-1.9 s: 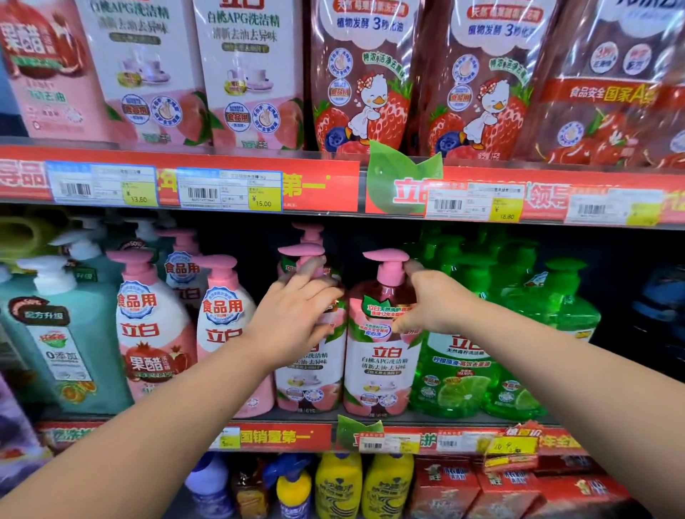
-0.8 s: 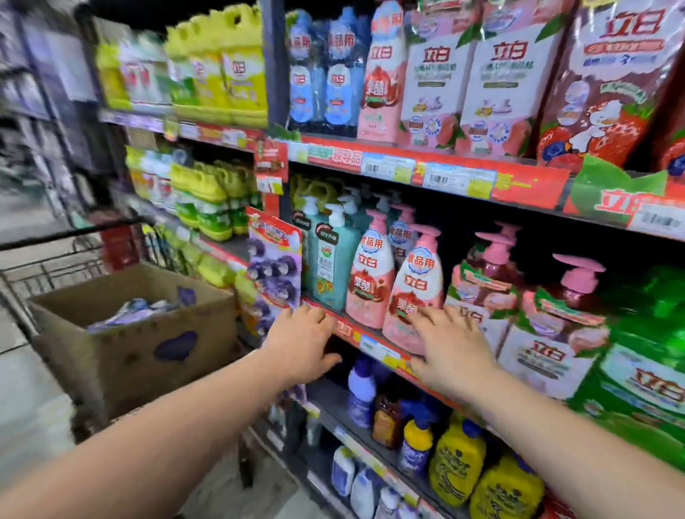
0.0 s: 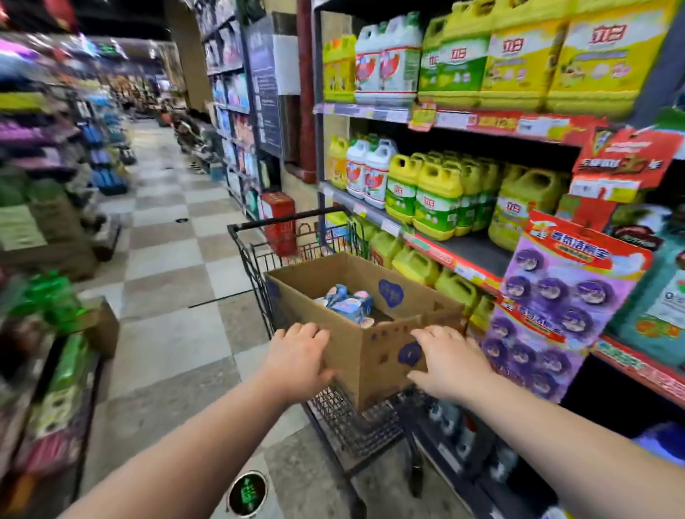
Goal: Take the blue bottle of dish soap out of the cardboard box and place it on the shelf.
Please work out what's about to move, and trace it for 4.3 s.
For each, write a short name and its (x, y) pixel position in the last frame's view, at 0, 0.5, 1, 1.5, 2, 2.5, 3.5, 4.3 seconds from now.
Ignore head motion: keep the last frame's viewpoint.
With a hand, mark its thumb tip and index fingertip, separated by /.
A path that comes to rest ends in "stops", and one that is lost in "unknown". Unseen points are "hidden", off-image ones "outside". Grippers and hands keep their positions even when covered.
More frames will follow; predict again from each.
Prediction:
blue dish soap pump bottle: (351, 308) (351, 308) (351, 308) (351, 308) (348, 315) (346, 315) (376, 278) outside
left hand: (340, 370)/(327, 336) (307, 294)/(301, 276) (332, 278)/(329, 268) (342, 290)/(340, 283) (351, 304)/(351, 305) (350, 306)/(351, 306) (373, 273)/(382, 268) outside
right hand: (402, 367)/(409, 325) (354, 296)/(360, 273) (366, 294)/(374, 280) (362, 295)/(374, 292) (351, 303)/(362, 315) (350, 303)/(359, 312) (383, 267)/(395, 275) (394, 503)/outside

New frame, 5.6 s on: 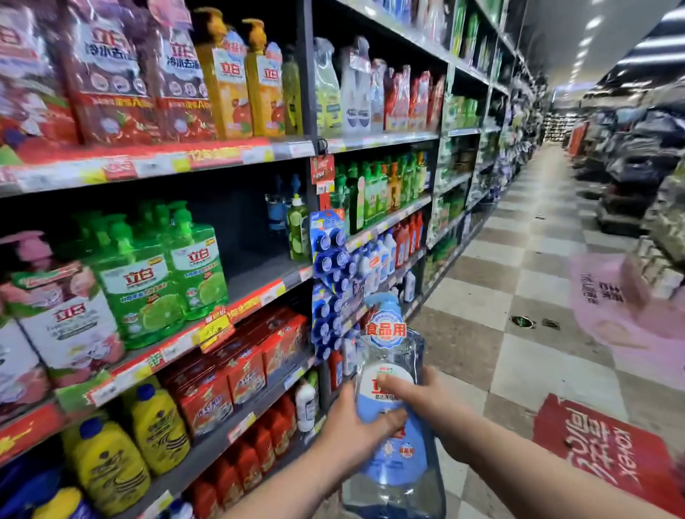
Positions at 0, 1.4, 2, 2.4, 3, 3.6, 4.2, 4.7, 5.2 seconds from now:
blue dish soap pump bottle: (391, 417) (256, 233) (237, 235) (215, 231) (205, 228) (198, 230) (200, 228) (201, 235) (201, 235)
left hand: (408, 414)/(375, 383) (270, 238)/(243, 234) (249, 248)/(225, 232) (226, 246)/(213, 231) (244, 217)/(238, 216) (208, 228)/(199, 235) (209, 230)/(199, 236) (229, 249)/(217, 237) (236, 322)/(206, 325)
right hand: (376, 384)/(379, 375) (252, 231)/(252, 220) (241, 246)/(240, 229) (222, 242)/(218, 231) (213, 241)/(208, 231) (207, 240)/(205, 231) (207, 239)/(213, 234) (241, 243)/(223, 224) (257, 277)/(227, 258)

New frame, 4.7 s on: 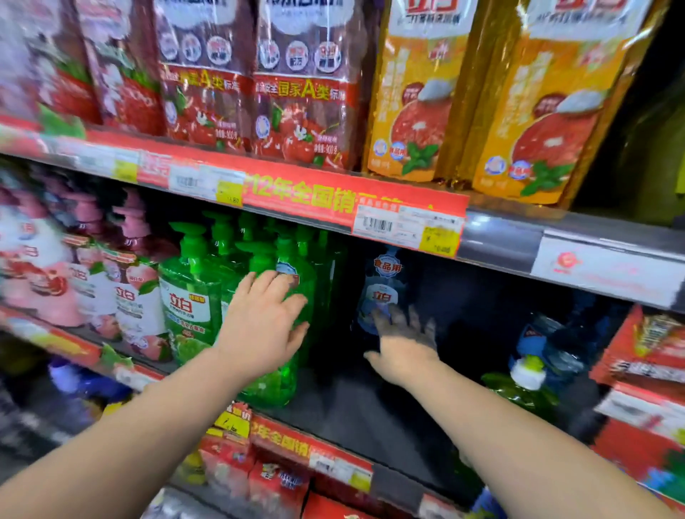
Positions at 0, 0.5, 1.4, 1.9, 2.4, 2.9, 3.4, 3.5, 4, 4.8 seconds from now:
left hand: (290, 348)/(287, 319) (36, 481)/(34, 433) unknown
right hand: (365, 349)/(375, 304) (190, 444)/(211, 365) unknown

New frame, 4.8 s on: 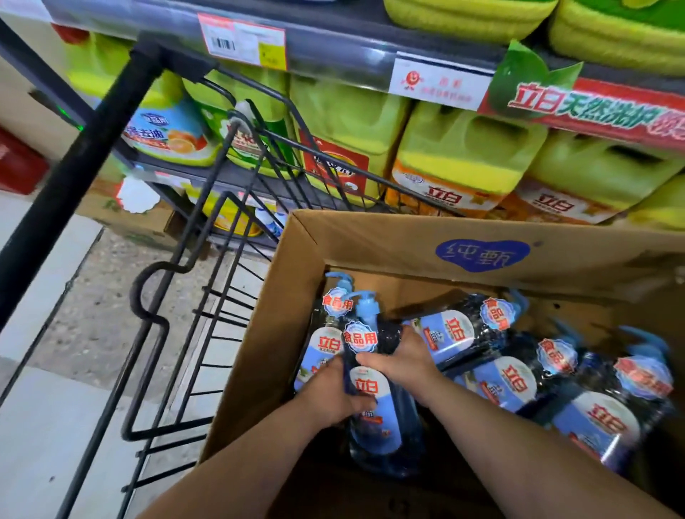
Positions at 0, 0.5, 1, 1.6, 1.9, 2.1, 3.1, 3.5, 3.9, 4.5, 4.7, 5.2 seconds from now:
blue dish soap pump bottle: (377, 396) (464, 370) outside hidden hidden hidden hidden hidden hidden hidden hidden outside
left hand: (373, 402)/(357, 360) (471, 418)/(432, 329) outside unknown
right hand: (356, 359)/(367, 336) (462, 323)/(466, 294) outside unknown

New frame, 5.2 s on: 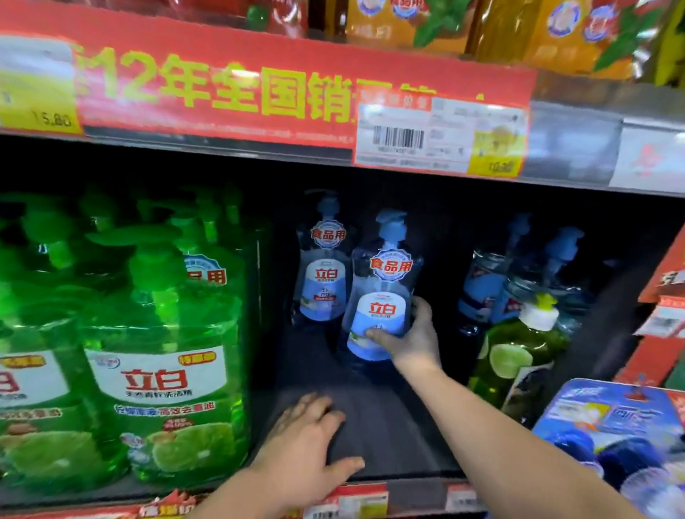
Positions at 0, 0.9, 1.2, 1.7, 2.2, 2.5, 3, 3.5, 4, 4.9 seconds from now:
blue dish soap pump bottle: (380, 300) (390, 282) (387, 288) (387, 288) (387, 288) (387, 288) hidden hidden hidden hidden
left hand: (361, 457)/(349, 401) (361, 456)/(350, 403) (359, 454)/(342, 407) (357, 487)/(341, 421) outside unknown
right hand: (364, 333)/(402, 299) (378, 309)/(403, 291) (372, 334)/(389, 298) (405, 469)/(412, 385) outside unknown

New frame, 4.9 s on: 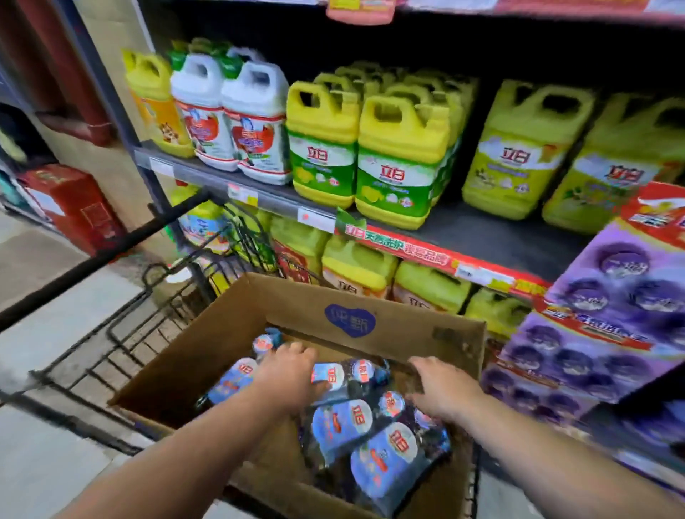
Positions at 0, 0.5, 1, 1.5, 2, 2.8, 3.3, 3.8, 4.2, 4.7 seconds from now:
blue dish soap pump bottle: (392, 460) (392, 460) (388, 453) (365, 448) (359, 411) (543, 392) hidden hidden hidden hidden
left hand: (330, 380)/(314, 354) (391, 435)/(387, 403) (386, 452)/(390, 433) (371, 446)/(370, 424) (361, 415)/(362, 394) (544, 383)/(543, 354) unknown
right hand: (399, 392)/(407, 360) (394, 424)/(439, 406) (406, 427)/(442, 429) (376, 433)/(382, 434) (358, 397)/(377, 386) (555, 362)/(589, 349) unknown

